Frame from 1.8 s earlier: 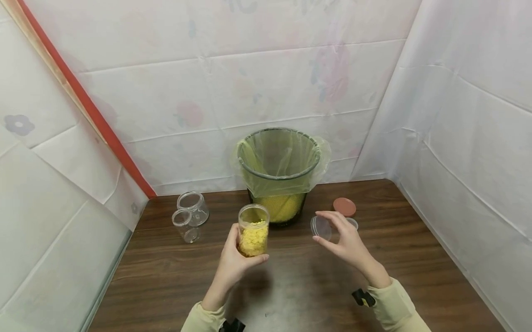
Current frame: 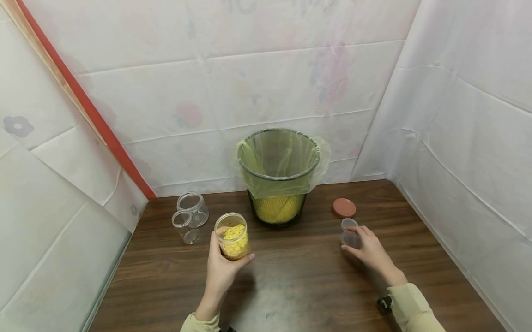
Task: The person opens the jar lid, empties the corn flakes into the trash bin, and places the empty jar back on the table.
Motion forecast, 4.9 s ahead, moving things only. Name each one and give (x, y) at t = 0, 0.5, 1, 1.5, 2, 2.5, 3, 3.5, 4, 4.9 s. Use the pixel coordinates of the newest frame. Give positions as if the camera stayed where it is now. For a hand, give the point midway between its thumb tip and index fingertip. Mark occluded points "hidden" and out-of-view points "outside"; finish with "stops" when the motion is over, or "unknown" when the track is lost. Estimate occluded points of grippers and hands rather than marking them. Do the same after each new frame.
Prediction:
tall clear plastic jar: (233, 237) (228, 237) (227, 237) (229, 238) (230, 238) (229, 237) (230, 238) (231, 234) (236, 228) (242, 198)
left hand: (235, 244) (230, 244) (229, 245) (230, 245) (231, 245) (231, 245) (231, 246) (233, 243) (239, 236) (241, 207)
right hand: (340, 238) (346, 239) (347, 240) (347, 240) (347, 241) (346, 241) (346, 241) (348, 231) (337, 211) (310, 167)

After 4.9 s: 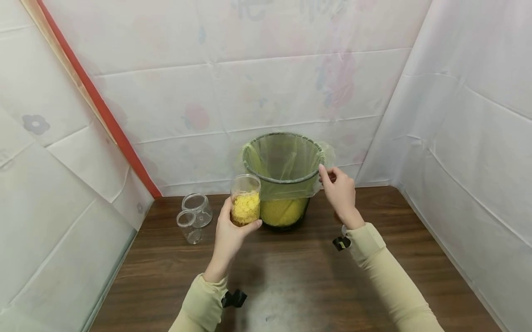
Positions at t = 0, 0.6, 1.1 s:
tall clear plastic jar: (246, 200) (249, 184) (250, 175)
left hand: (245, 209) (244, 191) (241, 183)

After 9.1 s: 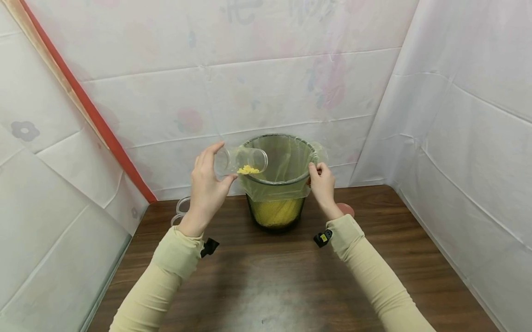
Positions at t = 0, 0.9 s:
left hand: (222, 160) (230, 152)

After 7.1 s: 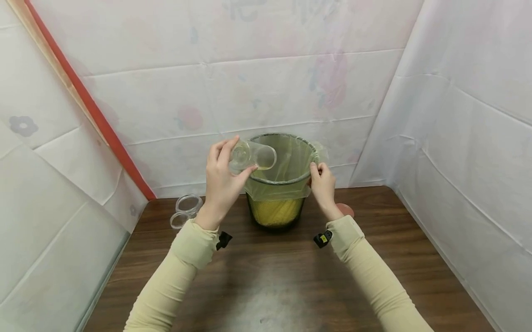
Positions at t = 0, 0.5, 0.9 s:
left hand: (240, 152) (238, 164) (234, 175)

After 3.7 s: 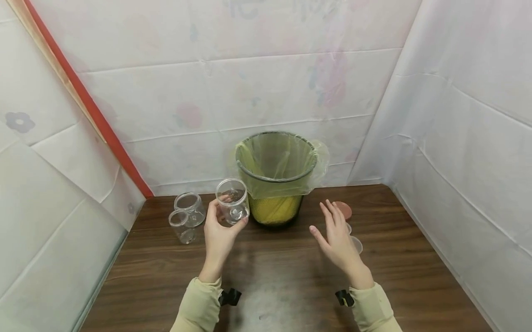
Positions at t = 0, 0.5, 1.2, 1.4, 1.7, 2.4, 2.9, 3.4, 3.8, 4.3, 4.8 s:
tall clear plastic jar: (232, 202) (226, 207) (220, 219) (217, 221) (212, 226) (193, 234) (181, 240) (176, 243) stops
left hand: (230, 209) (225, 215) (216, 225) (213, 228) (207, 233) (189, 242) (177, 248) (170, 251) stops
right hand: (309, 216) (302, 227) (302, 234) (304, 235) (308, 235) (317, 236) (322, 235) (326, 236) (327, 235) stops

